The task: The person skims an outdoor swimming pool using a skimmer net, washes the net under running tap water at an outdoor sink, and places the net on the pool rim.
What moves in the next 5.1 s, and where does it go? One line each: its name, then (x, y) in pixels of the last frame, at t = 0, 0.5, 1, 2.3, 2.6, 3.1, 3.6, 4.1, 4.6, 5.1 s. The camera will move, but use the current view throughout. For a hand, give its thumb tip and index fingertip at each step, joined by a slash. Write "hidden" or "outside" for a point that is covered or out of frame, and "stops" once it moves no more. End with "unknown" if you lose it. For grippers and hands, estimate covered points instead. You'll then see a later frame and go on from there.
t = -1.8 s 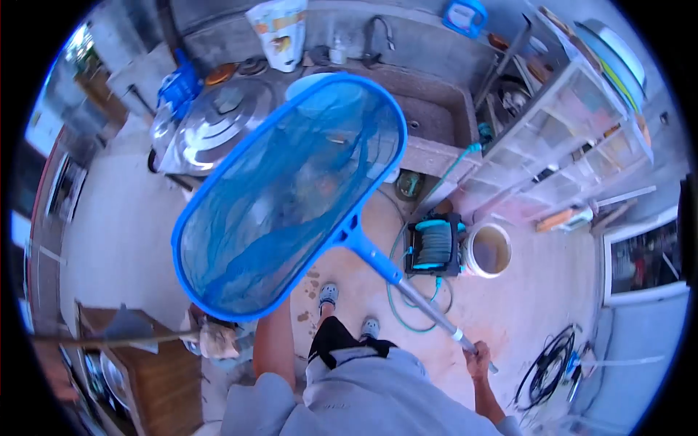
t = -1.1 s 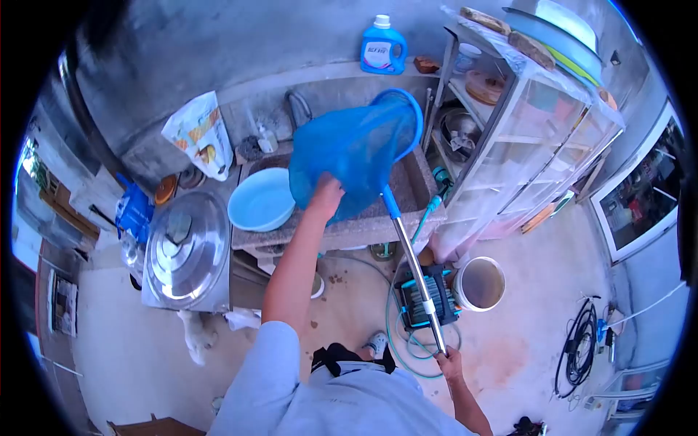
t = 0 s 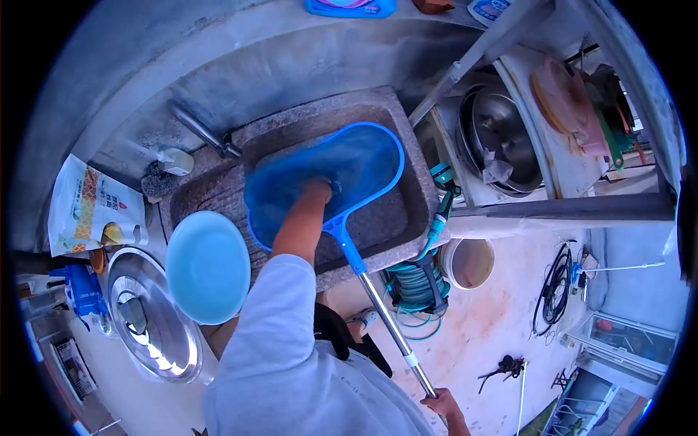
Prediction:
blue skimmer net with metal pole: (327, 183) (310, 188) (299, 194) (319, 166) (283, 194) (255, 225) (248, 238) (263, 223) (285, 181) (318, 162)
left hand: (326, 192)/(324, 185) (242, 172)/(236, 159) (234, 158)/(235, 155) (257, 165)/(256, 156) (214, 193)/(222, 175) (233, 246)/(235, 231) (229, 273)/(228, 263) (249, 271)/(252, 261) (257, 211)/(261, 201) (280, 183)/(281, 177)
right hand: (422, 401)/(427, 402) (429, 384)/(433, 386) (429, 385)/(434, 386) (453, 362)/(459, 358) (452, 368)/(461, 368) (471, 351)/(477, 349) (488, 342)/(493, 339) (505, 342)/(509, 340) (498, 351)/(501, 350) (477, 377)/(481, 375)

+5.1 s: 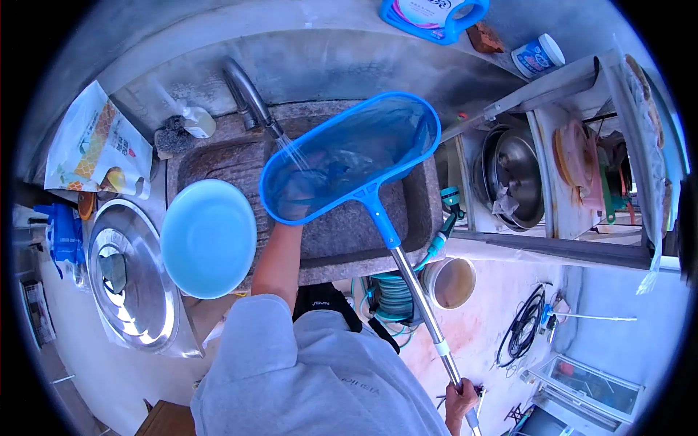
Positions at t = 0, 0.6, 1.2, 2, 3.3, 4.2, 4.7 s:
blue skimmer net with metal pole: (350, 159) (377, 140) (357, 157) (322, 196) (308, 189) (308, 185) (310, 145)
left hand: (302, 170)/(303, 164) (320, 177)/(315, 165) (285, 183)/(279, 174) (288, 235)/(280, 229) (314, 245)/(304, 239) (313, 241)/(301, 232) (284, 205)/(280, 202)
right hand: (456, 386)/(459, 385) (453, 372)/(459, 372) (447, 374)/(451, 374) (482, 371)/(485, 369) (497, 354)/(501, 352) (489, 369)/(493, 367) (485, 364)/(491, 362)

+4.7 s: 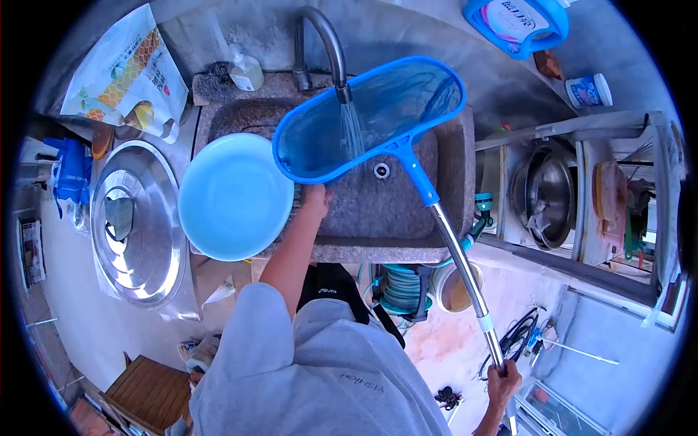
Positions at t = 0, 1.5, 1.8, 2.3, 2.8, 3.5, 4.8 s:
blue skimmer net with metal pole: (370, 120) (384, 145) (378, 149) (380, 151) (373, 157) (399, 165) (403, 160)
left hand: (323, 176)/(318, 172) (325, 150)/(329, 147) (323, 152)/(327, 149) (332, 154)/(337, 151) (337, 158)/(342, 156) (344, 163)/(343, 162) (340, 167)/(327, 165)
right hand: (496, 369)/(501, 368) (479, 402)/(483, 401) (481, 395)/(486, 393) (484, 395)/(488, 393) (486, 393)/(490, 390) (479, 397)/(484, 400) (517, 408)/(520, 405)

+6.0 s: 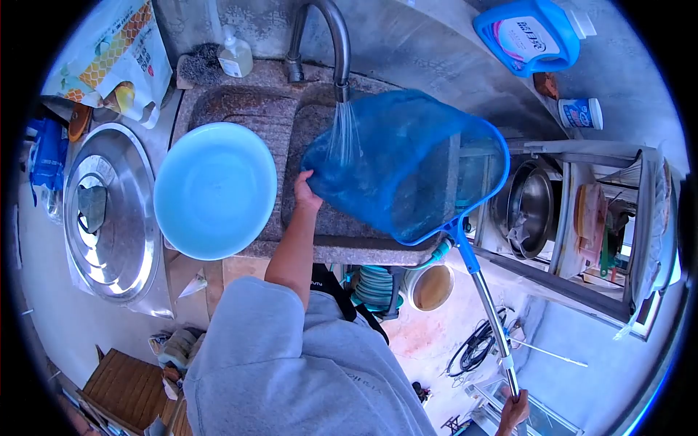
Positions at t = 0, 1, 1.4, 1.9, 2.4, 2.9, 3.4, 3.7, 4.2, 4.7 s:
blue skimmer net with metal pole: (420, 174) (366, 163) (362, 164) (378, 191) (382, 195) (376, 202) (388, 229) (398, 239) (390, 220) (390, 211)
left hand: (309, 168)/(316, 162) (339, 126)/(335, 129) (333, 123)/(334, 118) (318, 151)/(335, 157) (326, 153)/(329, 163) (342, 188)/(334, 184) (345, 207)/(340, 211) (331, 202)/(325, 211) (334, 131)/(335, 131) (342, 129)/(350, 125)
right hand: (515, 398)/(517, 399) (522, 369)/(525, 365) (522, 366)/(525, 361) (541, 374)/(541, 375) (490, 378)/(494, 382) (477, 369)/(483, 371) (408, 259)/(405, 271) (429, 255)/(422, 270) (436, 256)/(430, 273) (440, 254)/(431, 268)

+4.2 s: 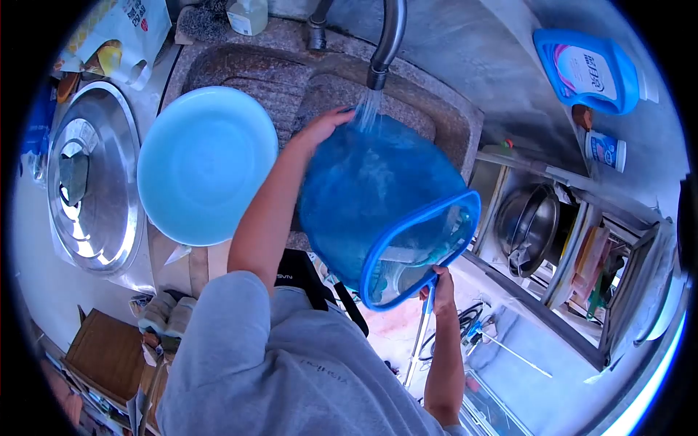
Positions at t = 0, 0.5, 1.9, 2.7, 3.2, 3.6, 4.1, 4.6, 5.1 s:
blue skimmer net with metal pole: (398, 223) (401, 215) (372, 206) (419, 148) (439, 182) (423, 203) (448, 235) (457, 329) (434, 401)
left hand: (352, 114)/(352, 112) (364, 115)/(373, 111) (332, 135)/(334, 130) (326, 115)/(342, 119) (340, 70)/(339, 53) (337, 52)/(339, 49) (347, 40)/(349, 30) (348, 271)/(352, 257) (424, 387)/(424, 379)
right hand: (437, 265)/(428, 281) (441, 264)/(429, 276) (408, 228)/(406, 255) (441, 181)/(424, 204) (449, 221)/(432, 236) (431, 241)/(415, 258) (445, 276)/(425, 288) (446, 365)/(422, 364) (416, 427)/(402, 421)

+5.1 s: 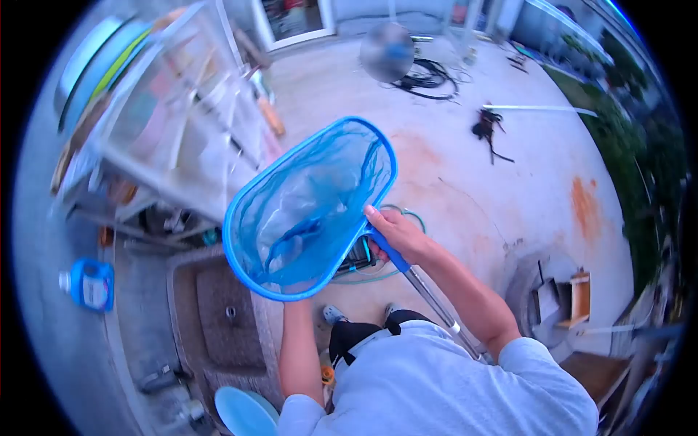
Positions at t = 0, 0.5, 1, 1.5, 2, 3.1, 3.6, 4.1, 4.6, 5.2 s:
blue skimmer net with metal pole: (311, 208) (444, 170) (538, 210) (571, 223) (572, 191) (608, 136) (609, 163) (596, 141) (592, 89) (579, 70)
left hand: (296, 241)/(305, 230) (500, 167)/(502, 165) (550, 220)/(550, 220) (532, 179)/(532, 172) (543, 166)/(540, 167) (588, 105)/(585, 98) (545, 85)/(543, 82) (528, 81)/(523, 81) (534, 65)/(530, 64) (534, 50)/(532, 50)
right hand: (367, 208)/(366, 237) (463, 199)/(450, 219) (524, 232)/(516, 237) (556, 243)/(551, 245) (564, 205)/(561, 205) (604, 169)/(604, 175) (601, 176)/(601, 179) (591, 145)/(592, 148) (591, 101)/(593, 103) (581, 79)/(582, 80)

